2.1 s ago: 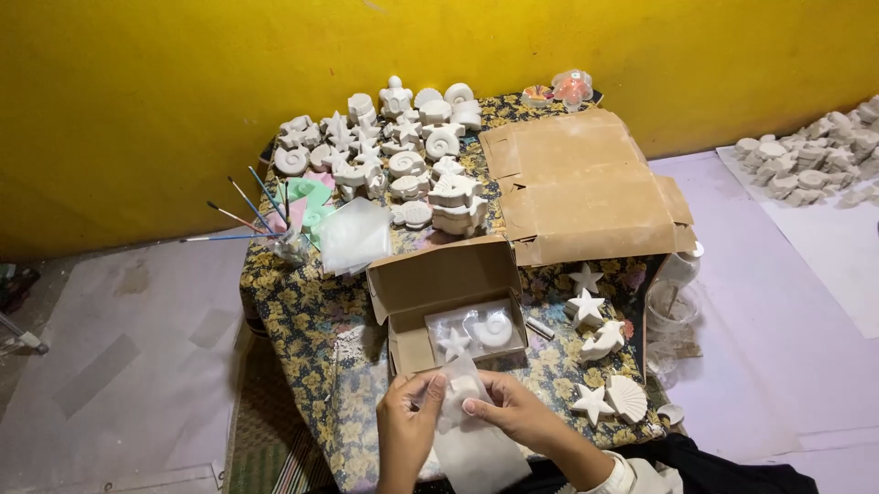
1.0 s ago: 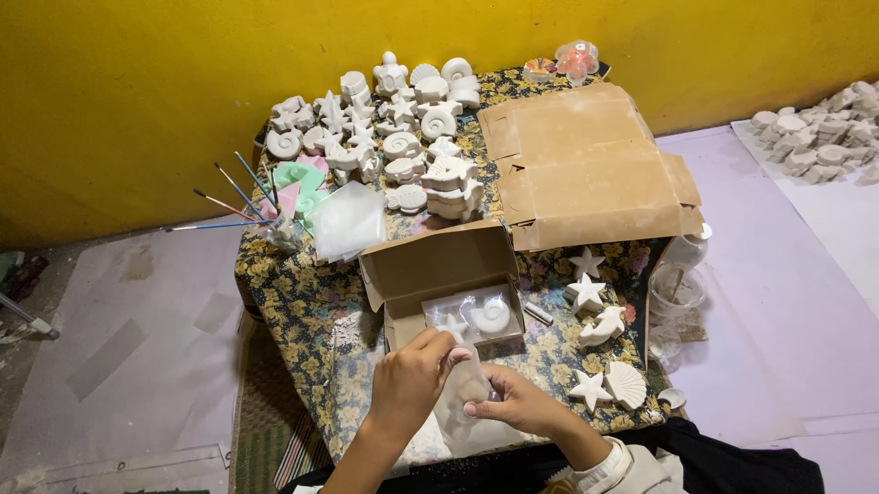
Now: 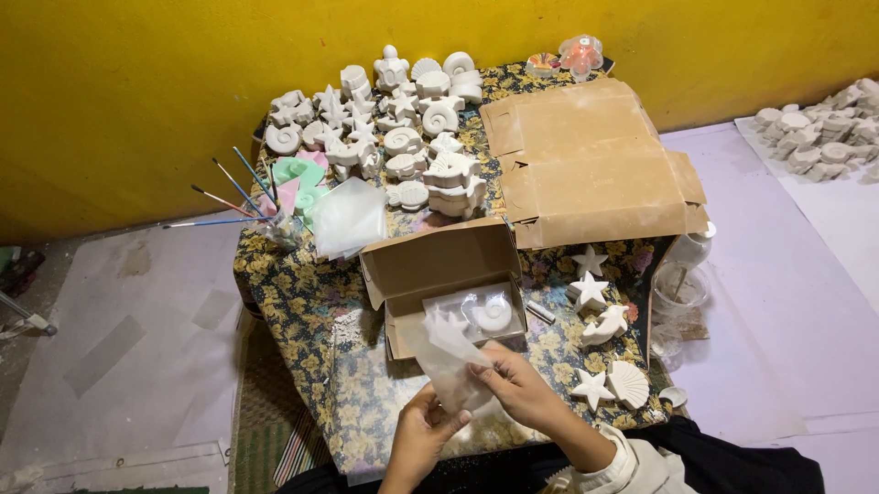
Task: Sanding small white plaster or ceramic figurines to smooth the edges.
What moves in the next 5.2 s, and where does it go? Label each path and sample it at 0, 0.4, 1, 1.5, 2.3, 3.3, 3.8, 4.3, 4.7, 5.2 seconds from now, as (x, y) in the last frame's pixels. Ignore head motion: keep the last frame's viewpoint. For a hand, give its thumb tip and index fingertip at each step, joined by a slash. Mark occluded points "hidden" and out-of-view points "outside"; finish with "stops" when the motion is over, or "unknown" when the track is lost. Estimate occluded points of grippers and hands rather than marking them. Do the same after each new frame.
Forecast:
clear plastic bag with white figurine: (453, 368) (454, 358) (466, 367) (488, 355) (487, 368) (471, 373) (487, 391) (494, 393) (492, 387) (495, 383)
left hand: (473, 413)/(462, 385) (459, 409)/(455, 385) (473, 421)/(438, 376) (457, 406)/(455, 412) (474, 413)/(468, 408) (488, 414)/(474, 389) (479, 403)/(476, 390) (469, 390)/(469, 379) (476, 393)/(461, 368) (466, 377)/(459, 374)
right hand: (470, 364)/(464, 387) (467, 365)/(458, 363) (483, 382)/(494, 403) (507, 361)/(487, 359) (491, 370)/(488, 378) (505, 390)/(494, 394) (507, 382)/(502, 386) (518, 374)/(515, 377) (519, 372)/(519, 375) (524, 371)/(533, 359)

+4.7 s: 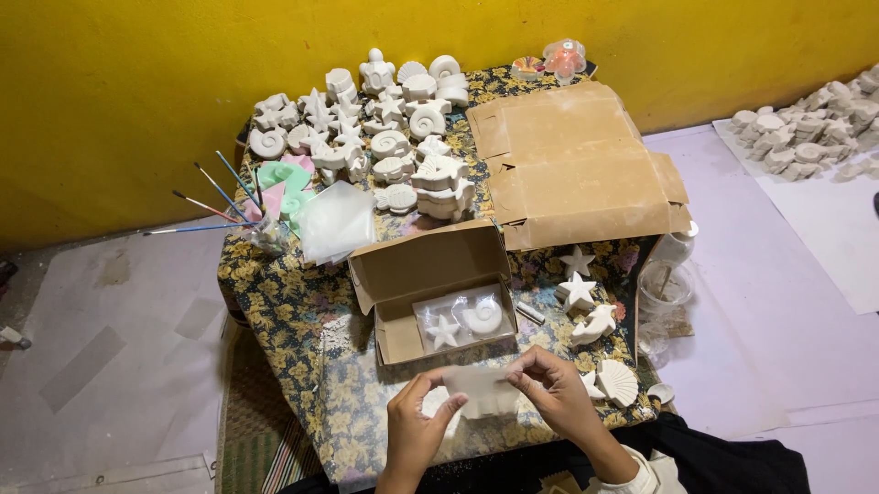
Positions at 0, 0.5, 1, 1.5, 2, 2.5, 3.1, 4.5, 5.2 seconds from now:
left hand: (466, 398)/(451, 373) (456, 382)/(449, 379) (461, 390)/(452, 369) (458, 389)/(454, 382) (471, 399)/(461, 370) (461, 386)/(458, 383) (468, 395)/(465, 383) (461, 390)/(460, 379) (460, 386)/(458, 380)
right hand: (509, 376)/(509, 379) (514, 374)/(522, 362) (509, 384)/(510, 361) (510, 382)/(511, 375) (506, 390)/(503, 365) (507, 382)/(506, 377) (509, 387)/(504, 376) (507, 383)/(507, 374) (508, 389)/(504, 361)

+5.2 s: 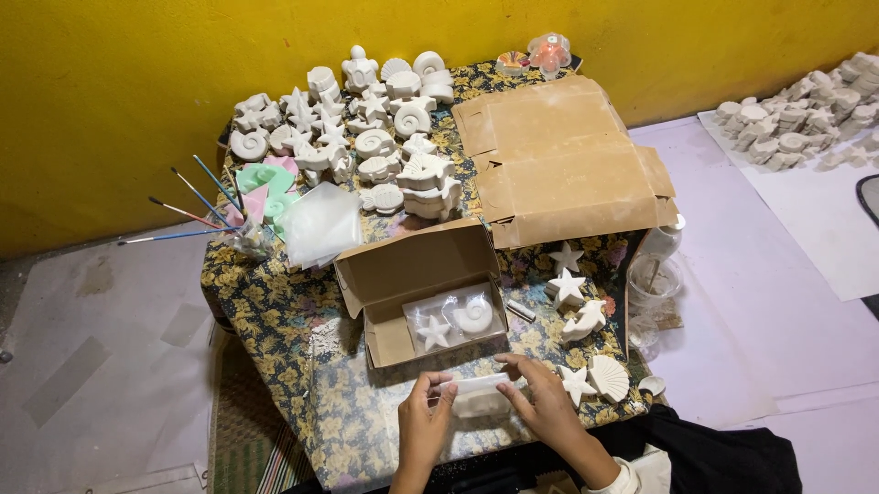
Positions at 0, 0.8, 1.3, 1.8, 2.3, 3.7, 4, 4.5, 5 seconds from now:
clear plastic bag with white figurine: (478, 397) (479, 395) (463, 378) (397, 331) (396, 334) (404, 328) (406, 328) (404, 336) (399, 338)
left hand: (452, 386)/(451, 380) (458, 386)/(458, 393) (441, 370)/(441, 371) (373, 314)/(371, 318) (375, 321)/(365, 322) (414, 337)/(408, 310) (420, 334)/(405, 310) (376, 354)/(399, 329) (370, 357)/(394, 328)
right hand: (500, 387)/(495, 359) (501, 386)/(494, 378) (488, 361)/(481, 363) (415, 302)/(417, 308) (409, 307)/(410, 311) (422, 321)/(415, 308) (430, 323)/(419, 305) (416, 330)/(411, 313) (418, 331)/(408, 321)

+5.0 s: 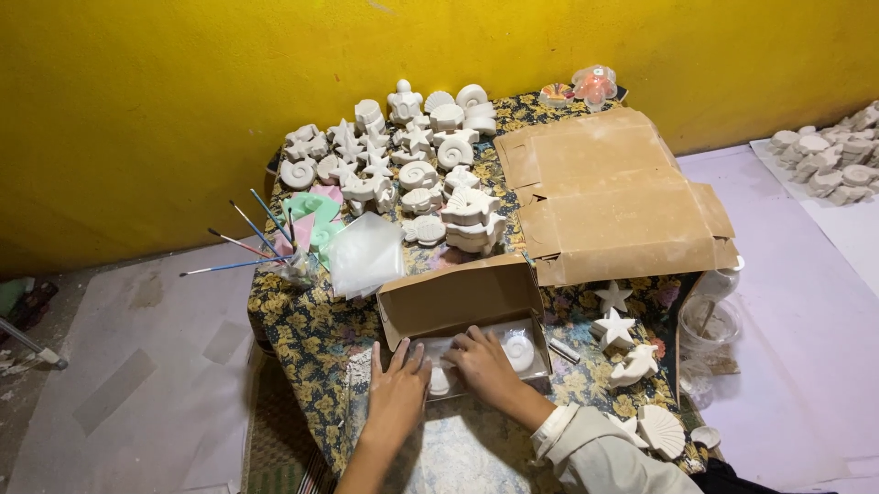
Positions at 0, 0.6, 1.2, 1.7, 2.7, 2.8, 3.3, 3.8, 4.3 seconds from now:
left hand: (408, 393)/(432, 363) (423, 385)/(436, 354) (431, 385)/(446, 373) (442, 387)/(447, 371) (441, 383)/(440, 354) (454, 389)/(444, 357) (443, 384)/(437, 354) (443, 383)/(426, 357) (469, 390)/(453, 350)
right hand: (456, 366)/(446, 356) (474, 350)/(461, 334) (461, 371)/(463, 366) (474, 353)/(461, 342) (471, 385)/(462, 336) (463, 369)/(445, 352) (450, 374)/(437, 356) (478, 374)/(472, 335) (501, 379)/(509, 342)

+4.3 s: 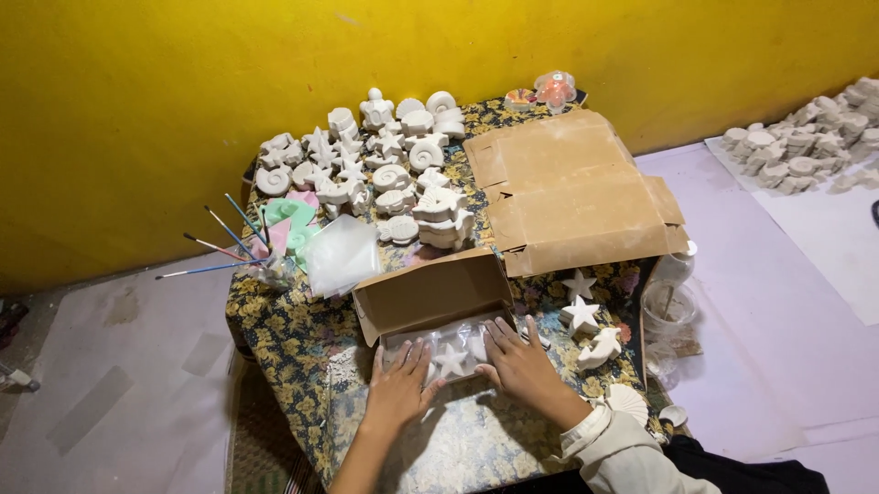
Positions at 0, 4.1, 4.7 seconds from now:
left hand: (445, 380)/(430, 344) (361, 477)/(369, 483) outside
right hand: (475, 367)/(483, 333) outside/(329, 491) (323, 487)/outside

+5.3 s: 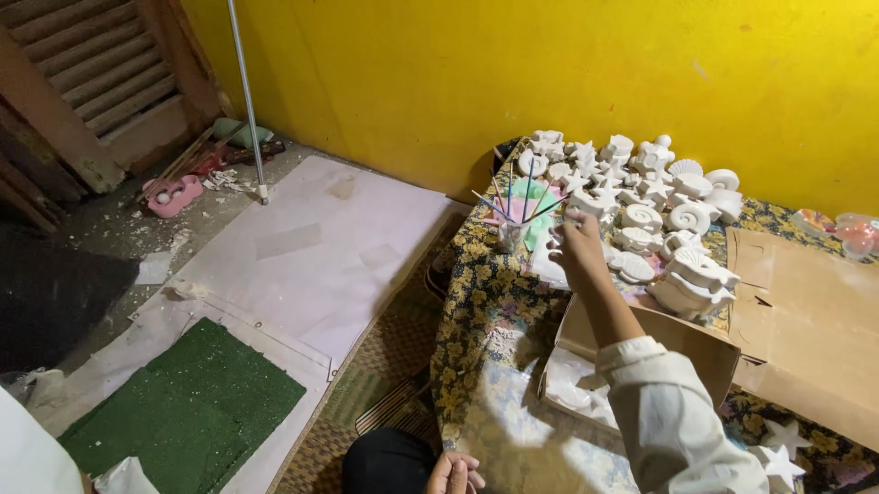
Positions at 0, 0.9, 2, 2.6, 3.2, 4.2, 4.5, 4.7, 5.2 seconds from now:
black paintbrush with yellow band: hidden (606, 295) (581, 401) (576, 383) (623, 383) (606, 374) (631, 378) (631, 378) hidden
brown cardboard box with hinged lid: (635, 368) (635, 368) (635, 368) (635, 368) (635, 368) (635, 368) (627, 371) (626, 372) (629, 393)
left hand: (461, 456)/(477, 467) (505, 447)/(520, 461) (570, 433)/(576, 431) (558, 406)/(558, 396) (590, 380)/(605, 372) (573, 343)/(569, 332) (565, 334)/(547, 313) (564, 332)/(556, 312) (533, 371)/(564, 320)
right hand: (561, 224)/(560, 219) (627, 301)/(606, 301) (636, 404)/(618, 363) (616, 380)/(614, 366) (656, 398)/(648, 387) (613, 390)/(608, 385) (686, 391)/(687, 378) (719, 385)/(758, 363) (728, 432)/(762, 389)

